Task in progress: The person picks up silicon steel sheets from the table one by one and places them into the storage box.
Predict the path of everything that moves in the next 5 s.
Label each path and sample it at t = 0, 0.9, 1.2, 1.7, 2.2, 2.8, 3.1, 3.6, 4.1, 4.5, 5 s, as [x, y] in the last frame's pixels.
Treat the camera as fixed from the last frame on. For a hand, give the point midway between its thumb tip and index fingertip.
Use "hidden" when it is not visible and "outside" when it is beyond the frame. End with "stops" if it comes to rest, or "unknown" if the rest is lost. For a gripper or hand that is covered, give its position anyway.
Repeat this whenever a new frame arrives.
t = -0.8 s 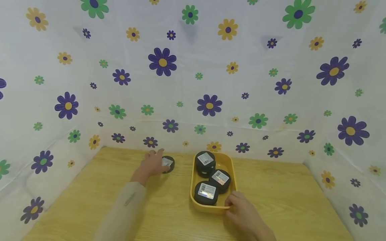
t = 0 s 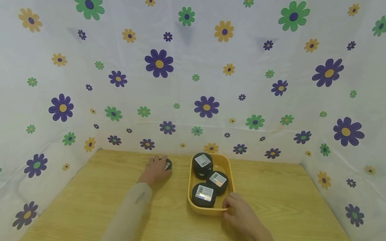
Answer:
black round steel sheet with white label: [164, 165] [164, 164] [164, 165] [163, 165] [162, 165] [167, 161] [170, 160] [177, 158] [190, 159] [201, 161] [215, 168]
left hand: [164, 161] [165, 161] [165, 161] [165, 161] [164, 162] [168, 157] [170, 157] [179, 155] [191, 157] [201, 159] [215, 167]

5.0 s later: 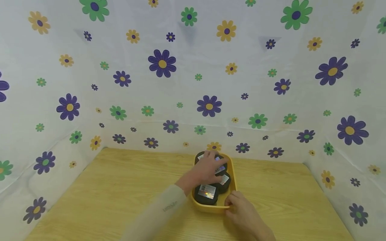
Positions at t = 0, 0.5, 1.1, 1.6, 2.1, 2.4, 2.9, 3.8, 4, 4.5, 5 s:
black round steel sheet with white label: [218, 166] [222, 173] [223, 175] stops
left hand: [217, 165] [221, 171] [222, 172] [221, 172] [221, 172] [221, 172] [220, 176] [222, 174] stops

